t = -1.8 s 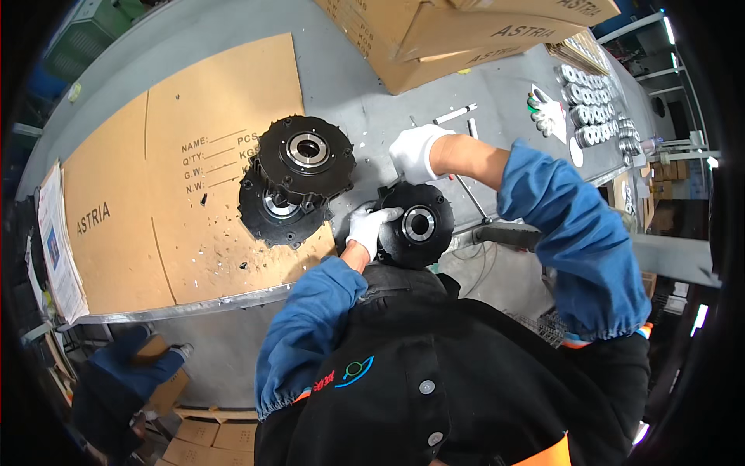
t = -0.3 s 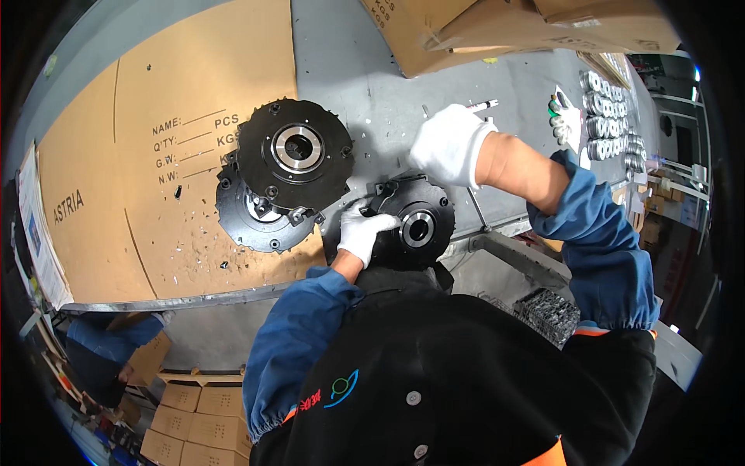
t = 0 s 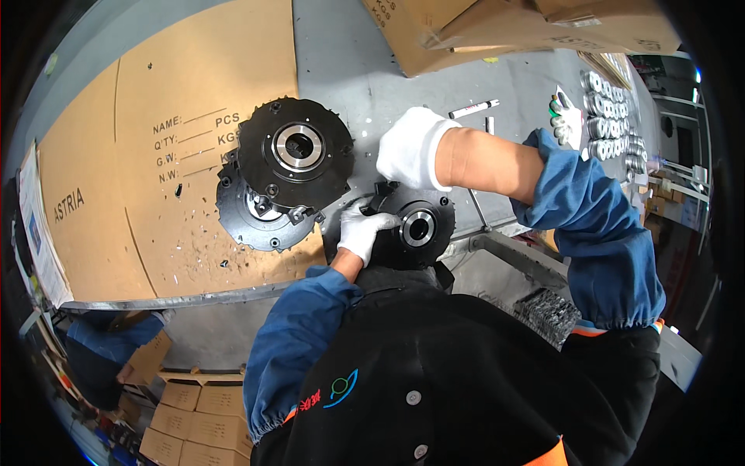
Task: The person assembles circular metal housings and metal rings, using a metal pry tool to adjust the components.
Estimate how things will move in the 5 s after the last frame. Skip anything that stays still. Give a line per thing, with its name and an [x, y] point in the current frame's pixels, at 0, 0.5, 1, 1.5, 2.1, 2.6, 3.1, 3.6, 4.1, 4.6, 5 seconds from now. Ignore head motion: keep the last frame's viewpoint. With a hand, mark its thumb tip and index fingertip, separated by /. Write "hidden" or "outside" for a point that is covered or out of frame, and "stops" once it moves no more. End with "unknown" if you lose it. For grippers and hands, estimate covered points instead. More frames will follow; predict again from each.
flat metal file tool: hidden hidden hidden hidden [394, 178] hidden hidden hidden hidden hidden [358, 138]
left hand: [394, 221]/[388, 203] [393, 220]/[384, 207] [401, 211]/[389, 197] [400, 209]/[383, 194] [408, 212]/[396, 199] [402, 213]/[388, 197] [393, 210]/[384, 194] [400, 208]/[383, 194] [403, 207]/[388, 192] [403, 209]/[394, 200] [410, 213]/[392, 195]
right hand: [410, 170]/[409, 170] [371, 193]/[368, 191] [400, 198]/[404, 196] [402, 171]/[400, 166] [428, 201]/[431, 200] [453, 147]/[450, 143] [423, 166]/[423, 165] [405, 177]/[402, 178] [426, 177]/[425, 175] [426, 186]/[421, 180] [406, 139]/[404, 138]

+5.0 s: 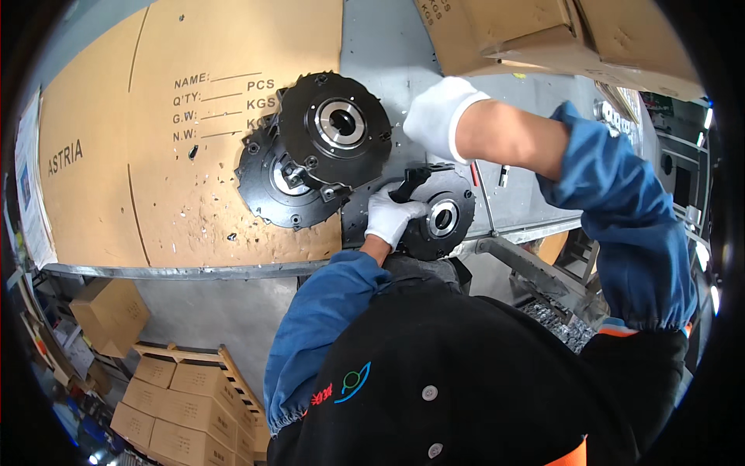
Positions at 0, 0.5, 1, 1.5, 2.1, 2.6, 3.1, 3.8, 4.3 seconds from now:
black circular metal housing: [435, 214] [433, 218] [447, 219] [374, 273] [172, 273] [173, 245] [153, 226] [151, 232] [158, 234]
flat metal file tool: [398, 126] [442, 132] [493, 143] [539, 208] [188, 304] [183, 266] [177, 214] [152, 249] [145, 267]
left hand: [428, 208]/[411, 188] [420, 213]/[412, 194] [436, 231]/[422, 200] [379, 321]/[319, 281] [187, 310]/[151, 272] [174, 271]/[155, 229] [152, 246]/[132, 206] [142, 247]/[131, 212] [150, 257]/[137, 222]
right hand: [446, 134]/[442, 133] [474, 186]/[473, 182] [533, 141]/[526, 135] [548, 230]/[554, 197] [273, 337]/[227, 317] [240, 309]/[211, 279] [224, 259]/[203, 228] [203, 300]/[177, 260] [196, 313]/[169, 276]

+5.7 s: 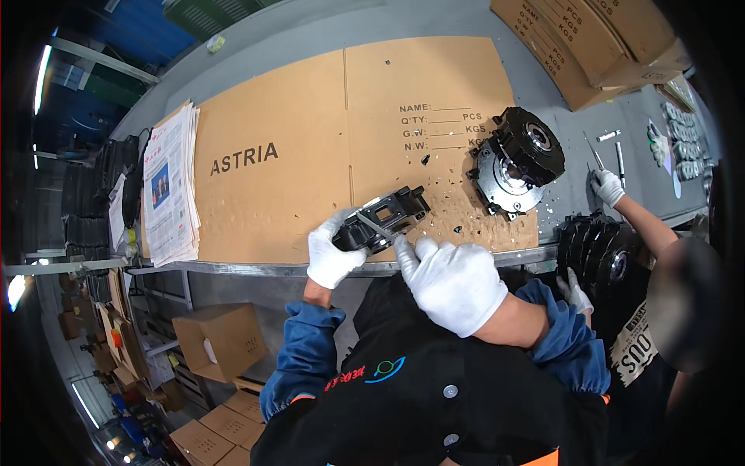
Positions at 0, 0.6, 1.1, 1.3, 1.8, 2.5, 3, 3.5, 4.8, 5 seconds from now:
black circular metal housing: [382, 220] [380, 205] [409, 204] [417, 219] [382, 212] [399, 206] [407, 200] [394, 197] [411, 211] [410, 205]
flat metal file tool: [382, 231] [384, 215] [401, 200] [433, 168] [387, 222] [420, 186] [425, 159] [408, 193] [400, 194] [425, 138]
left hand: [366, 249]/[358, 214] [370, 217]/[359, 202] [413, 224]/[393, 211] [416, 238]/[402, 216] [390, 228]/[369, 206] [399, 207]/[383, 197] [410, 193]/[391, 189] [402, 206]/[381, 200] [416, 231]/[402, 204] [413, 224]/[396, 204]
right hand: [419, 259]/[425, 244] [407, 249]/[404, 221] [436, 233]/[427, 204] [470, 214]/[464, 188] [443, 258]/[418, 227] [455, 193]/[434, 179] [454, 172]/[434, 155] [460, 213]/[432, 189] [435, 227]/[424, 200] [463, 177]/[456, 151]

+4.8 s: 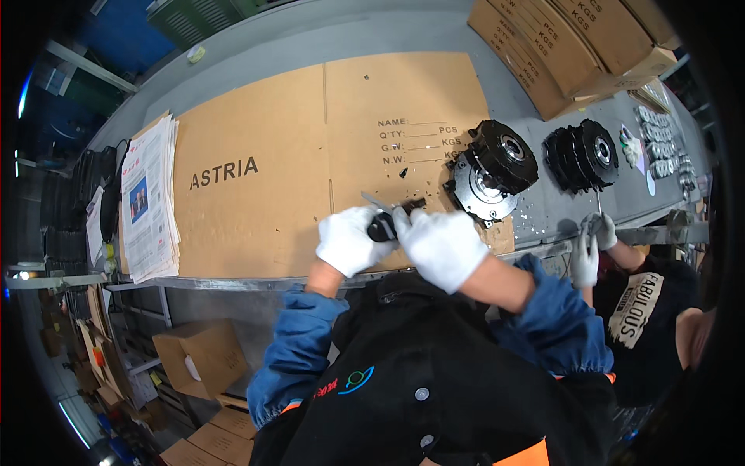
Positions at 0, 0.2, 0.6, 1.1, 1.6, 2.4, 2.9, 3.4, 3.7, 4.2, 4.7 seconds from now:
black circular metal housing: [391, 223] [389, 217] [359, 226] [364, 226] [376, 218] [376, 228] [375, 236] [390, 243] [401, 252] [406, 253] [400, 252]
flat metal file tool: [382, 206] [405, 153] [415, 210] [390, 216] [397, 210] [406, 212] [448, 228] [462, 247] [471, 272] [459, 286] [453, 276]
left hand: [396, 241]/[381, 216] [394, 235]/[376, 216] [359, 232]/[333, 197] [370, 228]/[343, 208] [389, 225]/[357, 205] [386, 232]/[363, 204] [393, 236]/[396, 218] [415, 248]/[418, 226] [418, 265]/[427, 244] [449, 258]/[454, 248] [438, 227]/[425, 217]
right hand: [416, 237]/[404, 212] [441, 188]/[435, 165] [450, 239]/[440, 217] [429, 249]/[415, 221] [429, 246]/[419, 218] [438, 227]/[434, 220] [466, 245]/[464, 242] [478, 261]/[475, 261] [484, 286]/[482, 284] [469, 304]/[469, 302] [469, 294]/[466, 290]

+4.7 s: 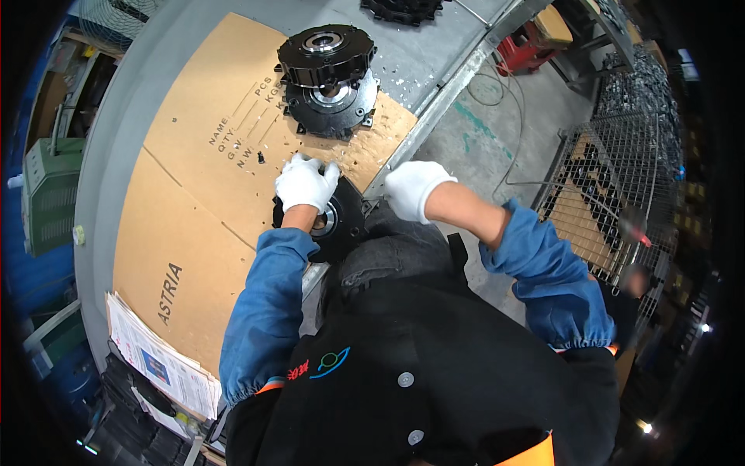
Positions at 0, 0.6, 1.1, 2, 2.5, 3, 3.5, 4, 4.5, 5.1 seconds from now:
black circular metal housing: [325, 217] [326, 219] [325, 220] [317, 220] [287, 234] [268, 224] [275, 231] [301, 223] [275, 241] [278, 237]
flat metal file tool: [377, 198] [401, 192] [373, 212] [400, 196] [384, 193] [303, 175] [283, 195] [285, 175] [280, 197] [271, 229]
left hand: [333, 166]/[317, 168] [331, 166]/[318, 167] [325, 163]/[313, 165] [336, 173]/[312, 172] [273, 221]/[281, 199] [263, 243]/[240, 212] [278, 245]/[246, 223] [305, 242]/[277, 219] [277, 244]/[239, 234] [286, 242]/[250, 236]
right hand: [406, 200]/[403, 197] [416, 193]/[419, 193] [407, 219]/[400, 215] [431, 209]/[429, 208] [407, 197]/[406, 195] [354, 186]/[331, 169] [336, 199]/[313, 180] [324, 172]/[319, 162] [340, 197]/[307, 187] [319, 227]/[307, 215]

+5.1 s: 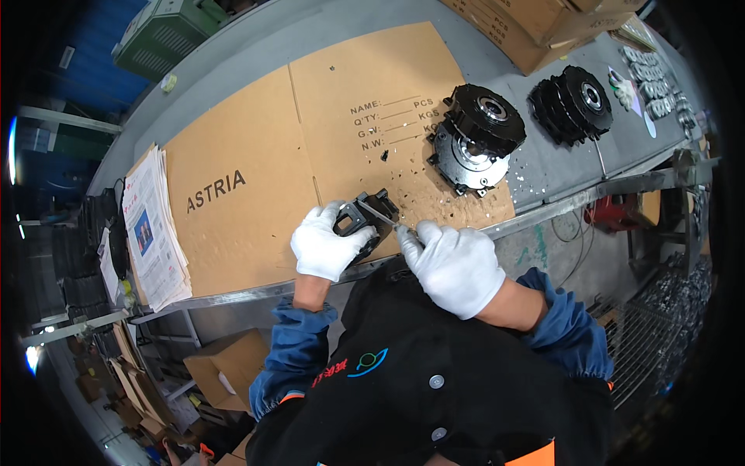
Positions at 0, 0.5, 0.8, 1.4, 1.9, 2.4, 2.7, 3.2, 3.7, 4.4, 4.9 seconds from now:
black circular metal housing: [363, 225] [372, 227] [368, 224] [378, 231] [368, 224] [360, 229] [362, 230] [375, 201] [397, 216] [384, 211] [392, 214]
flat metal file tool: [383, 218] [367, 203] [393, 205] [372, 207] [382, 219] [387, 159] [415, 192] [392, 214] [374, 196] [397, 232] [391, 225]
left hand: [368, 234]/[340, 207] [382, 238]/[355, 211] [373, 238]/[345, 214] [389, 246]/[363, 218] [371, 237]/[342, 212] [358, 239]/[332, 214] [370, 240]/[346, 220] [374, 225]/[353, 200] [402, 236]/[385, 222] [381, 236]/[343, 191] [386, 243]/[326, 191]
right hand: [420, 244]/[419, 229] [396, 229]/[401, 219] [440, 235]/[423, 212] [412, 238]/[404, 221] [424, 245]/[412, 225] [419, 188]/[416, 173] [442, 217]/[439, 202] [429, 238]/[424, 219] [409, 220]/[408, 202] [438, 254]/[432, 234] [424, 245]/[417, 228]

